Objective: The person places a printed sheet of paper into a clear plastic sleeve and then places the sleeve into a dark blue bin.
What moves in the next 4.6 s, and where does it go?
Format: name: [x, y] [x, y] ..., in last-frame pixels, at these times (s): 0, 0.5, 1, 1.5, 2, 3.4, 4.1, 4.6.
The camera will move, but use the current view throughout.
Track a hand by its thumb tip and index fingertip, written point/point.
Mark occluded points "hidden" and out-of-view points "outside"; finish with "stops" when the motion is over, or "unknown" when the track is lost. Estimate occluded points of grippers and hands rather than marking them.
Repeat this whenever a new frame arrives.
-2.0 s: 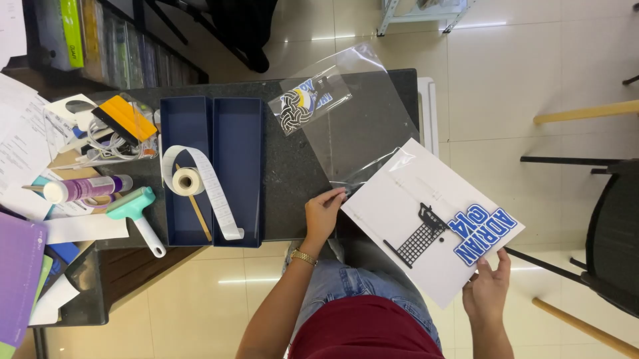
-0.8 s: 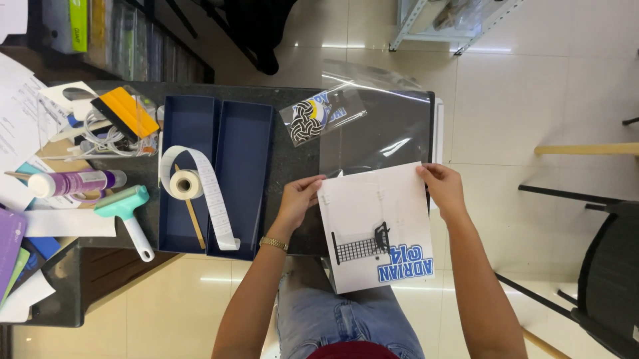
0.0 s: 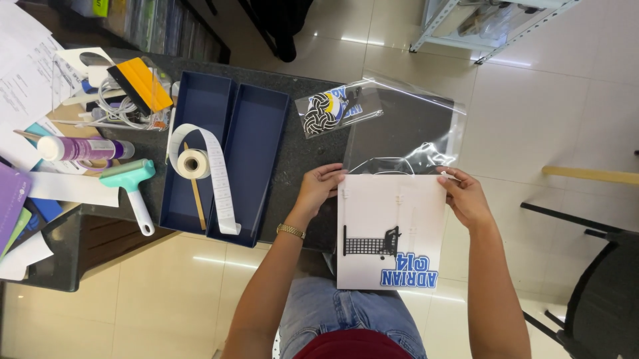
white printed sheet with blue lettering: [390, 231] [392, 234] [392, 232] [392, 233] [393, 236] [387, 230] [379, 226] [376, 227]
left hand: [347, 175]/[343, 165] [352, 169]/[351, 167] [351, 168]/[352, 164] [361, 157]/[366, 154] [353, 169]/[351, 163] [381, 153]/[379, 149] [394, 159]/[391, 153] [392, 164]/[391, 159]
right hand: [439, 177]/[440, 167] [438, 188]/[440, 175] [436, 195]/[439, 184] [446, 183]/[442, 180] [447, 177]/[442, 175] [424, 177]/[425, 179] [397, 169]/[397, 174] [393, 170]/[392, 176]

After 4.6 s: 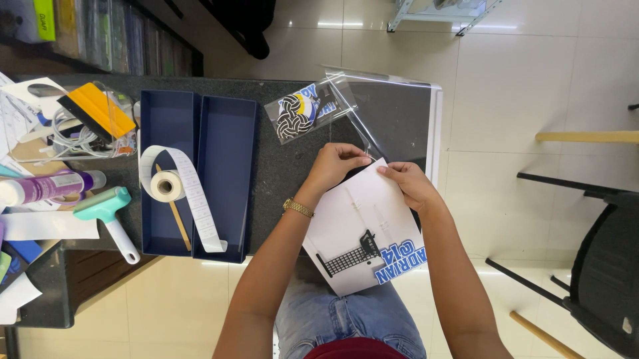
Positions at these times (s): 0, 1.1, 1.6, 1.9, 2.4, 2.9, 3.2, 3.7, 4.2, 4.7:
white printed sheet with blue lettering: [363, 227] [349, 240] [347, 243] [350, 240] [361, 234] [367, 231] [369, 229] [380, 234] [385, 229] [418, 270]
large clear plastic sleeve: [381, 120] [380, 120] [376, 121] [375, 121] [354, 121] [343, 125] [338, 120] [335, 120] [324, 121] [337, 135]
left hand: [371, 162]/[370, 156] [359, 161]/[357, 155] [355, 165]/[353, 159] [358, 175]/[356, 169] [346, 185]/[344, 180] [328, 183]/[326, 185] [317, 187]/[320, 180] [306, 158]/[290, 162] [331, 181]/[336, 160] [318, 203]/[316, 198]
right hand: [374, 167]/[375, 172] [354, 180]/[359, 184] [353, 184]/[359, 188] [358, 179]/[364, 185] [384, 178]/[394, 169] [394, 172]/[418, 166] [400, 174]/[411, 163] [416, 177]/[426, 173] [463, 276]/[461, 266] [427, 322]/[445, 306]

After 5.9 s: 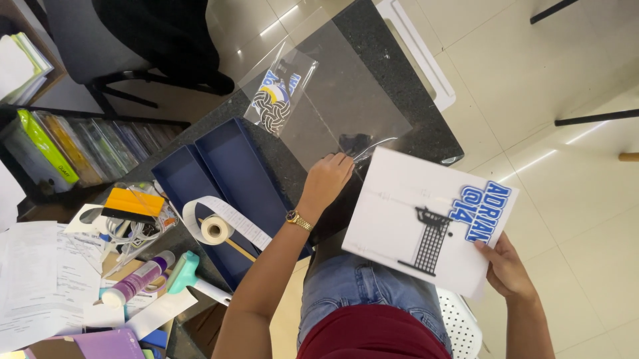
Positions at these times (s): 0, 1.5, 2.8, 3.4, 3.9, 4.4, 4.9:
white printed sheet with blue lettering: [429, 219] [426, 205] [427, 207] [421, 205] [418, 165] stops
large clear plastic sleeve: [326, 106] [327, 107] [327, 108] [327, 105] [303, 105] [303, 104] [307, 100]
left hand: [352, 164]/[349, 165] [334, 197]/[344, 182] [335, 196]/[342, 184] [338, 190]/[339, 192] [336, 182]/[332, 192] [338, 183]/[334, 189] [333, 184]/[335, 180]
right hand: [477, 242]/[475, 222] [460, 240]/[471, 226] [462, 244]/[473, 232] [456, 243]/[465, 234] [449, 194]/[482, 182] [344, 194]/[345, 182] [344, 189]/[343, 180]

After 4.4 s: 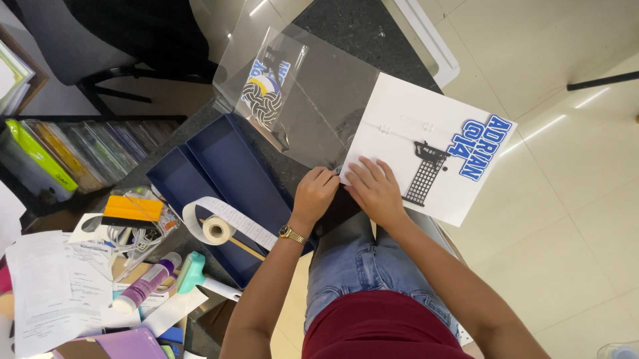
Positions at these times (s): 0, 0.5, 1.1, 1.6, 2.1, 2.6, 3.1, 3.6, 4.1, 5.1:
white printed sheet with blue lettering: [424, 148] [427, 149] [428, 149] [427, 150] [413, 142] [392, 173] [399, 172] [393, 165] [394, 167] [396, 185]
large clear plastic sleeve: [297, 94] [300, 88] [303, 88] [305, 88] [300, 85] [299, 82] [301, 92] [300, 85] [292, 81] [303, 89]
left hand: [339, 175]/[335, 181] [334, 175]/[336, 172] [339, 175]/[341, 172] [342, 174]/[346, 172] [327, 162]/[331, 164] [311, 169]/[310, 163] [323, 171]/[309, 172] [318, 160]/[313, 158] [292, 142]/[291, 140] [314, 160]/[318, 159]
right hand: [346, 185]/[346, 173] [345, 181]/[344, 171] [346, 177]/[344, 169] [343, 178]/[344, 168] [412, 71]/[426, 55] [408, 109]/[411, 105] [403, 89]/[397, 90] [395, 81]/[391, 82] [390, 67]/[382, 69] [405, 92]/[404, 95]

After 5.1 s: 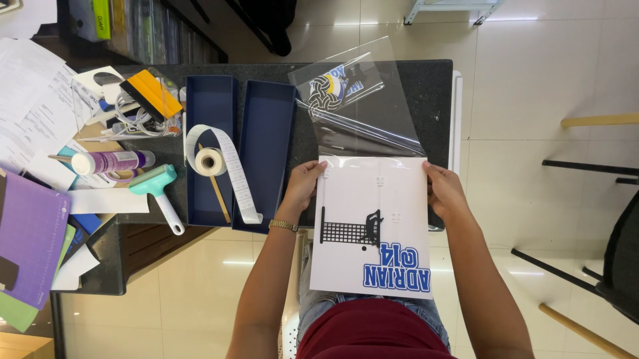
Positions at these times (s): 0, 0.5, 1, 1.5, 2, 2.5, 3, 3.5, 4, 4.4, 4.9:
white printed sheet with blue lettering: [371, 224] [368, 225] [370, 230] [369, 229] [369, 228] [371, 225] [368, 227] [373, 231] [369, 229] [375, 231] [379, 235]
large clear plastic sleeve: [357, 108] [359, 110] [360, 114] [361, 120] [363, 126] [369, 140] [374, 147] [380, 151] [375, 147] [372, 148] [379, 151]
left hand: [326, 163]/[327, 165] [310, 160]/[317, 163] [317, 169]/[321, 171] [316, 179]/[321, 182] [316, 188]/[321, 191] [319, 198]/[325, 202] [330, 211]/[324, 200] [336, 218]/[330, 205] [333, 217]/[327, 200] [337, 225]/[325, 199] [342, 231]/[328, 202]
right hand: [425, 163]/[421, 166] [418, 170]/[413, 174] [419, 174]/[414, 178] [420, 186]/[415, 187] [420, 195]/[414, 197] [422, 211]/[415, 213] [423, 219]/[414, 220] [356, 218]/[358, 199] [347, 214]/[342, 199] [335, 211]/[334, 207] [337, 214]/[338, 211]

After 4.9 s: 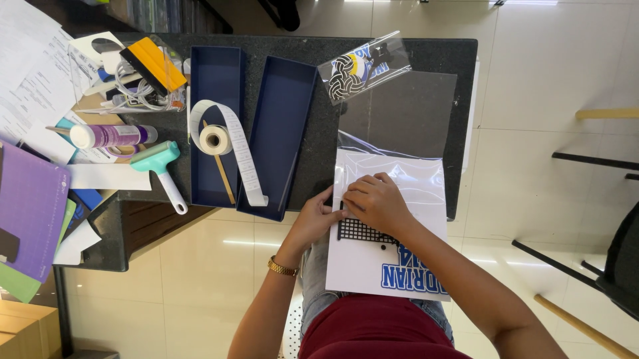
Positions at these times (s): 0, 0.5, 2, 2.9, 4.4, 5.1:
white printed sheet with blue lettering: [388, 223] [385, 221] [390, 218] [390, 209] [398, 203] [398, 194]
large clear plastic sleeve: [393, 136] [392, 134] [405, 131] [398, 142] [403, 170] [400, 167]
left hand: [351, 217]/[337, 186] [348, 210]/[338, 186] [346, 180]/[347, 178] [336, 187]/[350, 193] [339, 214]/[354, 226] [349, 218]/[347, 214]
right hand: [345, 200]/[346, 197] [397, 196]/[398, 192] [429, 204]/[429, 196] [451, 211]/[439, 209] [455, 250]/[440, 245] [454, 242]/[438, 237]

